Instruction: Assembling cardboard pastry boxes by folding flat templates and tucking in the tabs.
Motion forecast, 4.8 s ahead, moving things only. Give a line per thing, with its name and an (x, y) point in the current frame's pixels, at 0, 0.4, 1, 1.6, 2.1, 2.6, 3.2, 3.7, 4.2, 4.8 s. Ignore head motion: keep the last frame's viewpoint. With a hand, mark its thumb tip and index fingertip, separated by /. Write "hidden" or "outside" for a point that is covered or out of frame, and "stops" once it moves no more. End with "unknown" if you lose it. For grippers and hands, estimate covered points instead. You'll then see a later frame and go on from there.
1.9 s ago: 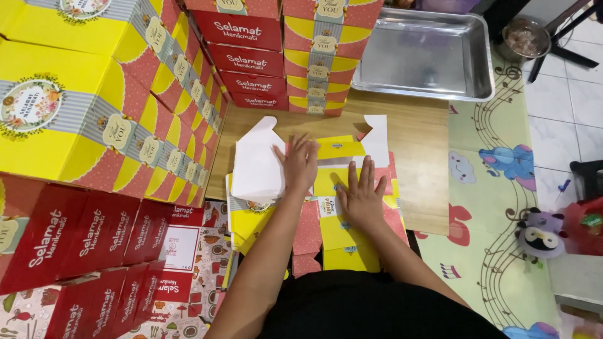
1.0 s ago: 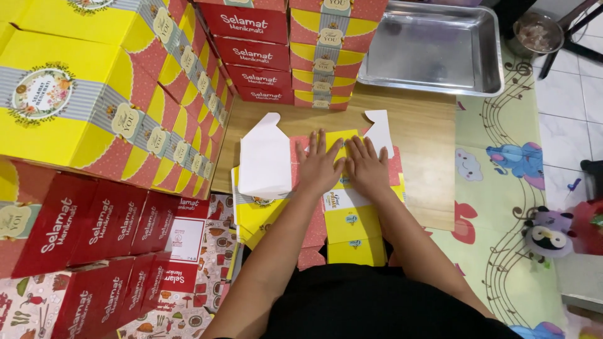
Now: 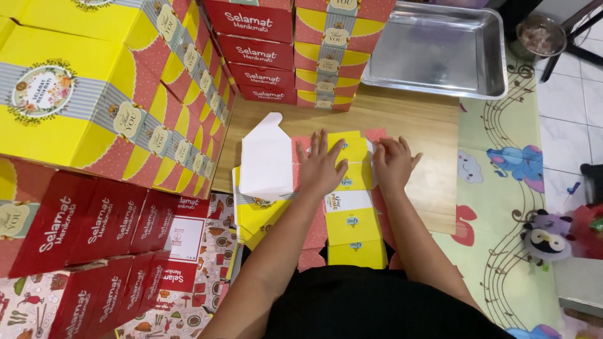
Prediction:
left hand: (346, 159)/(343, 141) (347, 159)/(344, 140) (341, 155)/(344, 140) (290, 125)/(273, 110) (278, 146)/(259, 123) (275, 154)/(265, 146) (278, 164)/(284, 145) (272, 162)/(271, 143) (305, 193)/(296, 160) (312, 188)/(314, 192)
right hand: (377, 146)/(377, 142) (371, 150)/(372, 146) (347, 155)/(352, 139) (348, 154)/(351, 138) (349, 154)/(351, 138) (349, 155)/(352, 139) (349, 154)/(353, 139) (373, 156)/(387, 129) (398, 188)/(415, 159) (355, 199)/(349, 200)

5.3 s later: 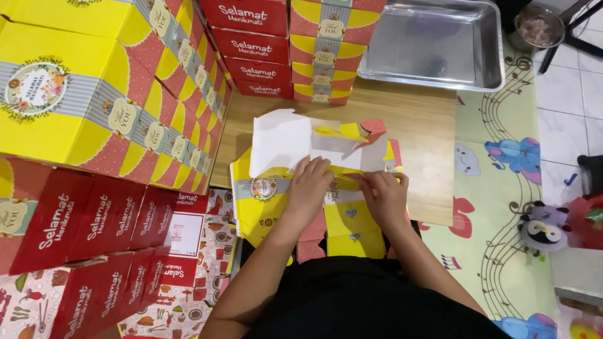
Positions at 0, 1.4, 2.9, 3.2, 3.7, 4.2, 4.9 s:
yellow and pink cardboard pastry box: (318, 149) (311, 150) (327, 160) (336, 153) (339, 152) (339, 150) (334, 153)
left hand: (324, 186)/(330, 179) (320, 183)/(327, 178) (315, 207)/(313, 198) (310, 214)/(303, 200) (300, 188)/(307, 165) (304, 185)/(312, 174) (267, 189)/(274, 186)
right hand: (363, 180)/(361, 178) (343, 182)/(343, 181) (355, 182)/(347, 177) (346, 182)/(346, 185) (337, 177)/(337, 176) (329, 176)/(323, 173) (331, 177)/(330, 176)

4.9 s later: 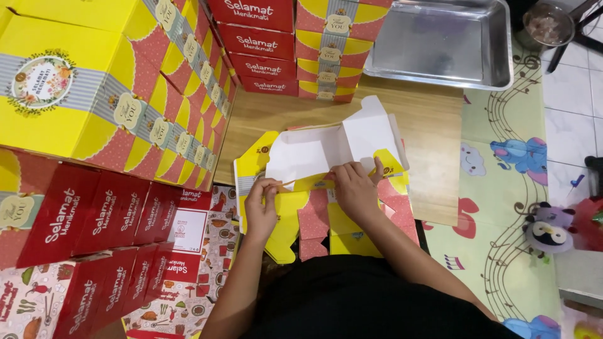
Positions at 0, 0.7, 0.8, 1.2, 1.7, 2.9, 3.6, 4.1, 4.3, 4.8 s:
yellow and pink cardboard pastry box: (339, 151) (342, 148) (343, 149) (344, 148) (342, 149) (341, 146) (315, 168) (312, 156) stops
left hand: (271, 186)/(278, 183) (303, 183)/(302, 182) (300, 182)/(298, 183) (308, 184)/(310, 184) (301, 182)/(298, 180) (306, 181)/(315, 179) (284, 177)/(271, 160) (298, 163)/(276, 149) (301, 175)/(278, 152) (281, 179)/(280, 151)
right hand: (335, 175)/(334, 174) (332, 179)/(333, 180) (333, 180)/(333, 181) (330, 181)/(331, 181) (330, 182)/(332, 181) (326, 181)/(323, 182) (373, 184)/(368, 168) (340, 165)/(351, 139) (336, 173)/(344, 139) (347, 170)/(344, 145)

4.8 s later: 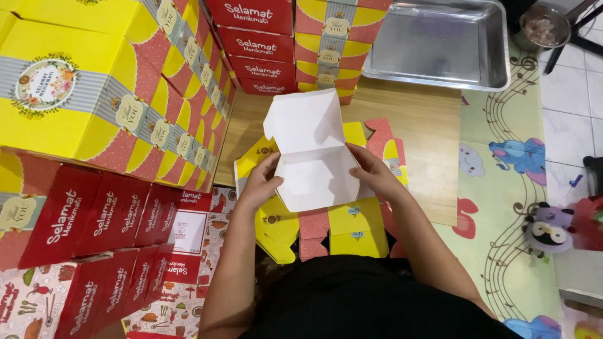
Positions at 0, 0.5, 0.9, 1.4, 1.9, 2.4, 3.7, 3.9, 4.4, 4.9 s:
yellow and pink cardboard pastry box: (313, 155) (314, 155) (312, 149) (322, 165) (320, 164) stops
left hand: (283, 180)/(281, 151) (293, 170)/(284, 151) (267, 125)/(257, 111) (276, 176)/(288, 152) (284, 172)/(277, 138) (290, 177)/(290, 144) (306, 184)/(290, 152) (289, 179)/(287, 149) (287, 179)/(287, 152) (281, 197)/(280, 157)
right hand: (348, 171)/(345, 145) (343, 161)/(341, 145) (338, 131)/(346, 103) (372, 162)/(357, 147) (356, 164)/(353, 137) (360, 164)/(356, 140) (341, 181)/(345, 145) (350, 171)/(346, 141) (346, 170)/(345, 142) (366, 177)/(355, 152)

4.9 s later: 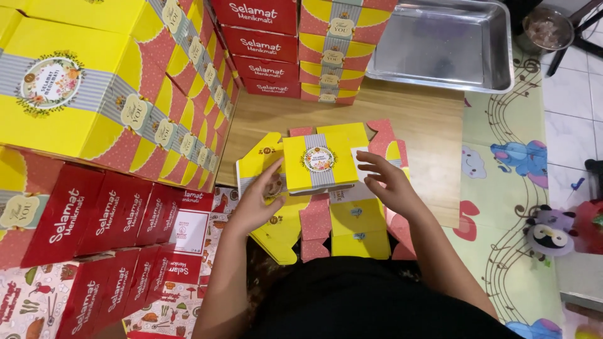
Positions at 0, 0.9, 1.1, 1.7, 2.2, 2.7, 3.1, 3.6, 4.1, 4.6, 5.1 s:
left hand: (283, 199)/(282, 158) (292, 193)/(290, 183) (294, 196)/(293, 187) (294, 197)/(293, 188) (295, 199)/(293, 191) (295, 198)/(293, 191) (295, 198)/(293, 191) (294, 197)/(292, 190) (292, 197)/(293, 191) (293, 195)/(293, 190) (315, 215)/(279, 161)
right hand: (368, 180)/(357, 155) (358, 189)/(355, 182) (356, 188)/(353, 184) (354, 189)/(351, 187) (354, 190)/(351, 188) (354, 190)/(350, 188) (353, 190)/(350, 188) (352, 190)/(349, 188) (353, 190)/(351, 187) (353, 189)/(352, 188) (351, 188)/(355, 178)

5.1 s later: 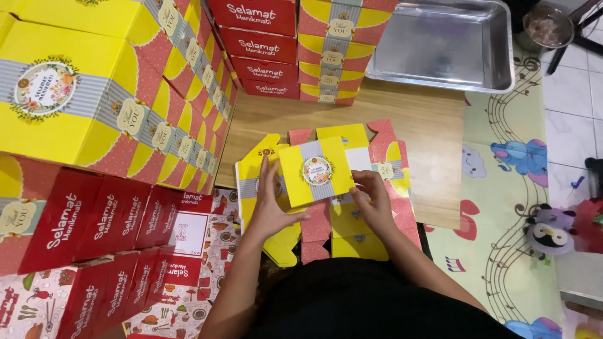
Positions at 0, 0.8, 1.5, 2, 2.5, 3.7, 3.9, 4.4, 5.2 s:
yellow and pink cardboard pastry box: (317, 171) (283, 127) (263, 107) stops
left hand: (314, 216)/(278, 162) (270, 149)/(246, 129) (288, 134)/(237, 120) (288, 132)/(234, 118) (284, 136)/(240, 118) (285, 135)/(243, 120) (285, 134)/(243, 118) (284, 134)/(245, 117) (288, 139)/(233, 127)
right hand: (351, 189)/(355, 178) (309, 147)/(316, 124) (287, 147)/(289, 124) (287, 147)/(290, 123) (284, 152)/(282, 126) (352, 116)/(374, 96) (343, 121)/(357, 97) (343, 123)/(354, 97) (352, 141)/(355, 126)

